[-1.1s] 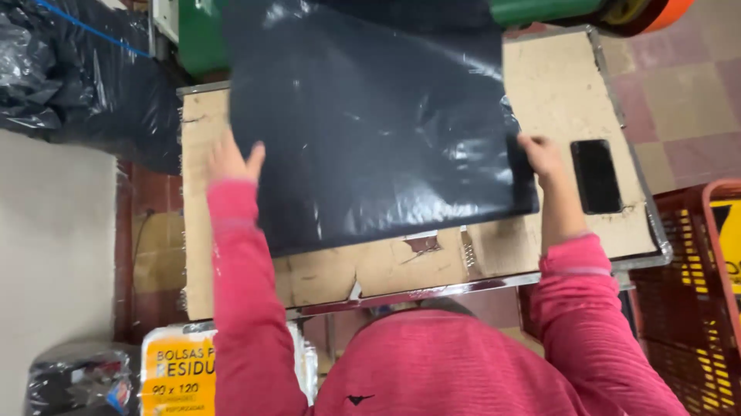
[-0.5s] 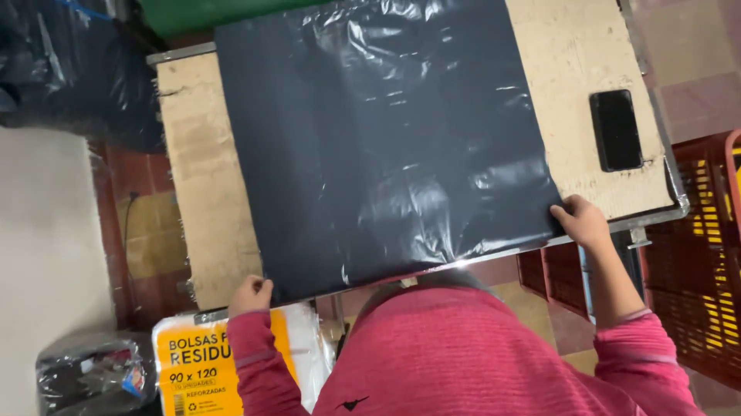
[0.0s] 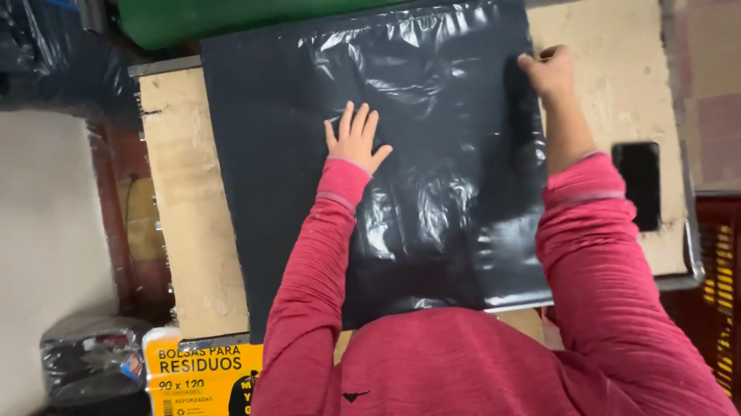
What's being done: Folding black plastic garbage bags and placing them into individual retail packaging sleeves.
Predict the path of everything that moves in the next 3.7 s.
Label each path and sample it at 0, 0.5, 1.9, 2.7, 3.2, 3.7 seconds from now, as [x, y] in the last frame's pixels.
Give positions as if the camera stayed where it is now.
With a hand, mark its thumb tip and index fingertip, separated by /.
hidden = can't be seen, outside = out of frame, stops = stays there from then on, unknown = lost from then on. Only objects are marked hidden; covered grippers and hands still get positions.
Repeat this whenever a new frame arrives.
black plastic garbage bag: [382, 168] [407, 191] [388, 186] [416, 196] [436, 205] [448, 252]
left hand: [387, 151]/[372, 114] [212, 124]/[267, 117] [220, 155]/[217, 148] [394, 209]/[372, 174] [353, 281]/[351, 272] [393, 207]/[400, 232]
right hand: [522, 57]/[545, 49] [569, 112]/[580, 88] unknown

